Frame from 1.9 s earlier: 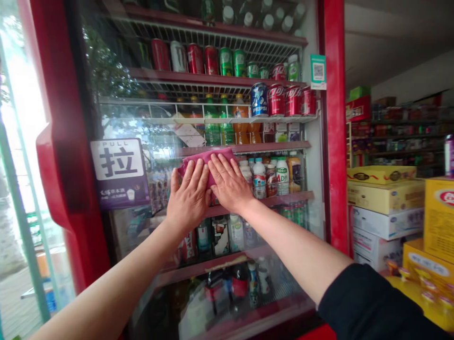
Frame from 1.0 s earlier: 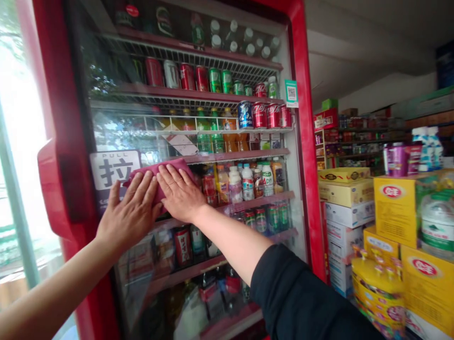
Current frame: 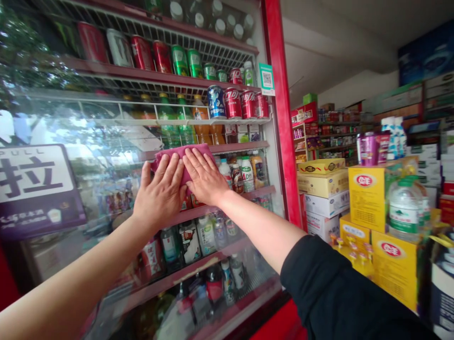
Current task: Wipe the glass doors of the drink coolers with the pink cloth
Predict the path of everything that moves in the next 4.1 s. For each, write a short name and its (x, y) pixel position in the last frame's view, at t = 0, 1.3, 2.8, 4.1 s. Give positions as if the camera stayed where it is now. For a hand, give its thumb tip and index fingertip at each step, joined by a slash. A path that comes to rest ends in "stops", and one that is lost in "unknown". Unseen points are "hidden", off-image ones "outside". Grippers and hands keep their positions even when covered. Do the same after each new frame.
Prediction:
pink cloth: (183, 161) (246, 155) (178, 199) (180, 212)
left hand: (185, 187)/(183, 160) (249, 172)/(250, 151) (172, 226)/(173, 201) (186, 241)/(179, 217)
right hand: (188, 181)/(182, 158) (250, 169)/(247, 148) (181, 221)/(178, 195) (185, 235)/(178, 212)

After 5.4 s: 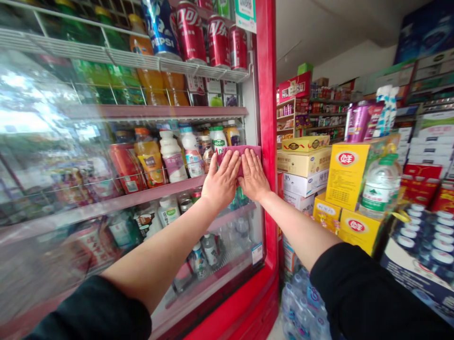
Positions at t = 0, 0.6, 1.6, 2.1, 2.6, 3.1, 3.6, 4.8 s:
pink cloth: (240, 159) (229, 173) (70, 206) outside outside (12, 254) (70, 220) (64, 226)
left hand: (237, 181)/(241, 158) (221, 196)/(229, 174) (61, 253)/(41, 216) outside outside (22, 313)/outside (74, 288)/(58, 238) outside/(30, 335)
right hand: (239, 177)/(242, 155) (224, 190)/(233, 171) (94, 235)/(77, 203) outside outside (49, 269)/outside (65, 234)/(66, 218) (60, 255)/(17, 238)

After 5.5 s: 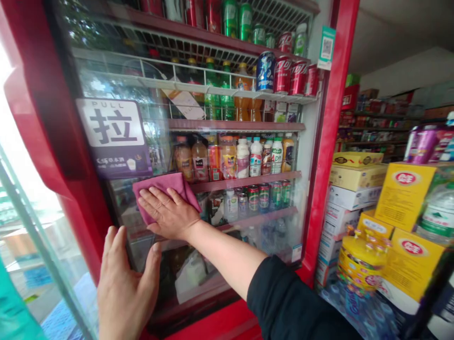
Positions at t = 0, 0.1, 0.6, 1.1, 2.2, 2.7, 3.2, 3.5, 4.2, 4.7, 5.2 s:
pink cloth: (166, 196) (184, 191) (243, 179) (156, 158) (207, 146) (203, 134) (258, 128) (285, 129) (279, 165) (195, 175) (239, 167)
left hand: (157, 244)/(123, 224) (174, 238)/(143, 218) (179, 238)/(152, 217) (152, 237)/(109, 210) (170, 208)/(132, 176) (203, 202)/(174, 170) (229, 204)/(213, 175) (235, 202)/(219, 173) (225, 206)/(201, 175) (217, 214)/(191, 184) (235, 216)/(214, 188)
right hand: (148, 228)/(137, 200) (167, 219)/(161, 191) (226, 197)/(226, 175) (133, 181)/(124, 153) (182, 165)/(181, 137) (187, 153)/(179, 127) (241, 140)/(243, 115) (265, 138)/(275, 114) (257, 167)/(274, 150) (186, 202)/(171, 181) (225, 185)/(221, 163)

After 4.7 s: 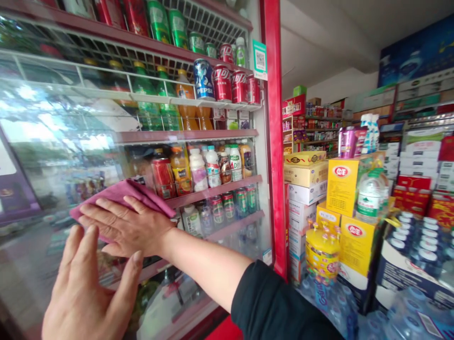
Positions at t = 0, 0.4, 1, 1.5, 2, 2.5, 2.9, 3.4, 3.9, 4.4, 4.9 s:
pink cloth: (124, 203) (187, 183) (252, 171) (238, 179) (166, 156) (63, 137) outside outside (38, 220) (102, 336) outside
left hand: (144, 254)/(98, 222) (175, 248)/(144, 218) (188, 244)/(162, 216) (154, 255)/(119, 228) (53, 300)/outside outside outside outside outside outside outside
right hand: (105, 243)/(80, 218) (170, 208)/(163, 182) (234, 181)/(243, 160) (217, 179)/(237, 163) (135, 165)/(150, 133) outside/(3, 105) outside outside outside (92, 292)/(92, 279) outside

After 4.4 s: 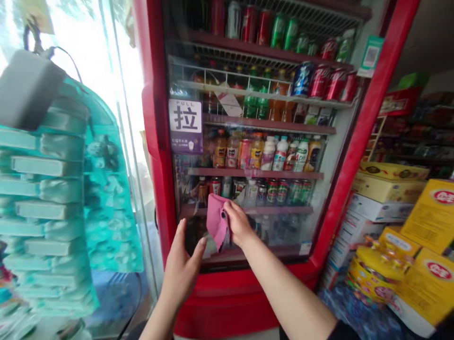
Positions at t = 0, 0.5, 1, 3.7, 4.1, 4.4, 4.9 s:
pink cloth: (218, 220) outside outside hidden hidden (197, 148) (190, 143)
left hand: (201, 236)/(184, 220) (234, 309)/(231, 312) outside unknown
right hand: (217, 198)/(212, 194) (253, 302)/(237, 316) outside unknown

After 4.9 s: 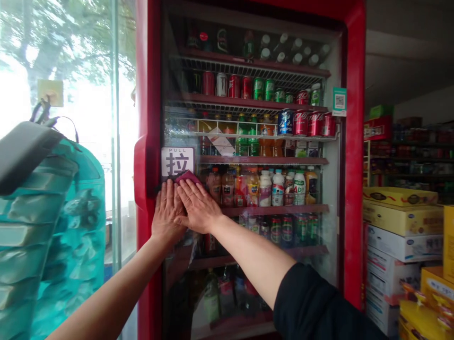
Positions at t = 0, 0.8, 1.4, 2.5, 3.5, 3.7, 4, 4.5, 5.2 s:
pink cloth: (184, 186) (234, 189) (194, 181) (199, 167) (252, 167) (246, 169) (269, 159) (323, 162) (311, 155)
left hand: (185, 208)/(179, 186) (219, 213)/(226, 193) (183, 211)/(180, 185) (190, 191)/(181, 167) (238, 184)/(229, 160) (243, 184)/(235, 158) (253, 188)/(249, 164) (267, 189)/(261, 167) (282, 192)/(274, 170)
right hand: (174, 219)/(178, 188) (233, 205)/(230, 184) (178, 199)/(176, 179) (186, 183)/(183, 164) (243, 178)/(246, 159) (237, 185)/(233, 166) (258, 173)/(260, 153) (309, 166)/(323, 154) (299, 163)/(307, 146)

